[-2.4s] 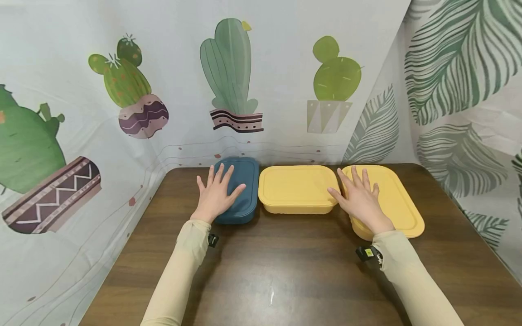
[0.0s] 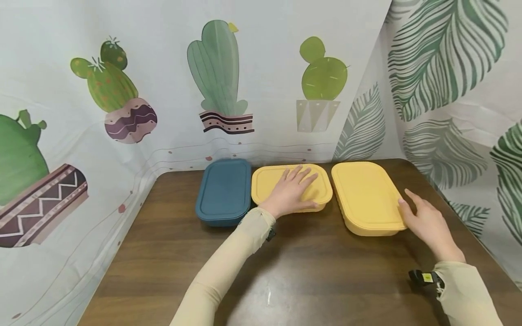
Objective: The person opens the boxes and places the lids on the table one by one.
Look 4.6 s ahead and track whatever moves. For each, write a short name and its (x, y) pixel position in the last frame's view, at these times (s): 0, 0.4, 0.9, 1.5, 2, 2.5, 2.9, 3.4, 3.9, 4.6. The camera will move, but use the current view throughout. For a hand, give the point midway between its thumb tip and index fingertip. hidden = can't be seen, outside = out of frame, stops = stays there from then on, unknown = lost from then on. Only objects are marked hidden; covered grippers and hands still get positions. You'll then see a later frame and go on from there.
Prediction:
left hand: (321, 190) (339, 203) (352, 209) (351, 210) (355, 212) (361, 217) (363, 220) (361, 216) (345, 200) (346, 201)
right hand: (407, 194) (405, 199) (404, 200) (404, 199) (407, 196) (407, 191) (408, 192) (415, 196) (416, 200) (413, 190)

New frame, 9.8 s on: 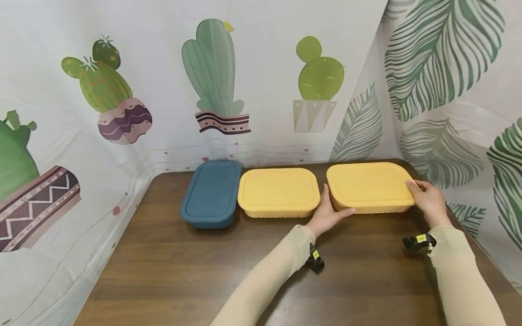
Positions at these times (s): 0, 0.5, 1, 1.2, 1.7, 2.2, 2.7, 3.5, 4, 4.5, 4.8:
right hand: (416, 181) (416, 180) (417, 177) (414, 170) (382, 183) (369, 198) (369, 194) (369, 193) stops

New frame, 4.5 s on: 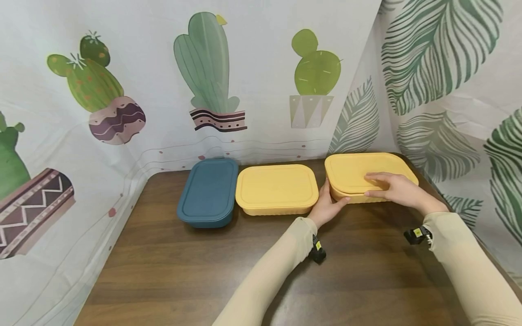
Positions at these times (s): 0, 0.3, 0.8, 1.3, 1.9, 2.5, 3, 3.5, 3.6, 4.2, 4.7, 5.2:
right hand: (369, 185) (368, 186) (367, 184) (364, 190) (362, 186) (361, 183) (360, 181) (362, 179) (364, 178) (368, 176) (369, 174) (372, 172)

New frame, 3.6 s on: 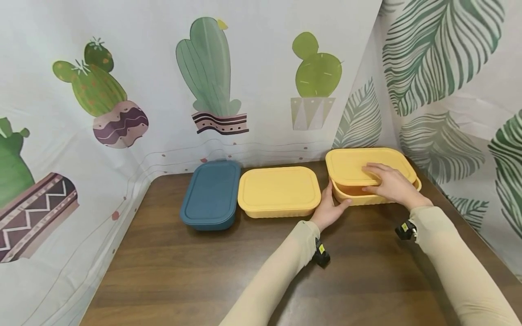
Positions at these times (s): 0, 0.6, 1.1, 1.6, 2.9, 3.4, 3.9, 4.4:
yellow plastic lid: (371, 167) (371, 167) (371, 166) (373, 164) (380, 158) (382, 154) (375, 147) (381, 149)
right hand: (366, 179) (371, 177) (372, 175) (374, 173) (385, 163) (391, 160) (396, 153) (406, 150)

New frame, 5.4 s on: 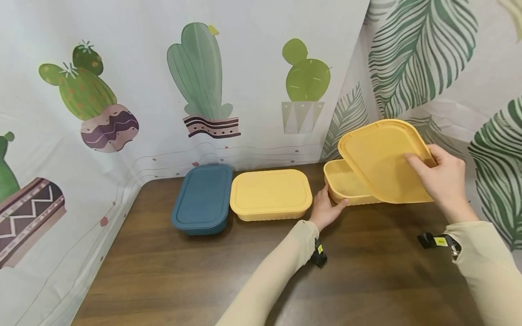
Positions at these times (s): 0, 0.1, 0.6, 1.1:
yellow plastic lid: (388, 161) (390, 167) (398, 187) (400, 209)
right hand: (415, 154) (416, 157) (421, 176) (414, 189)

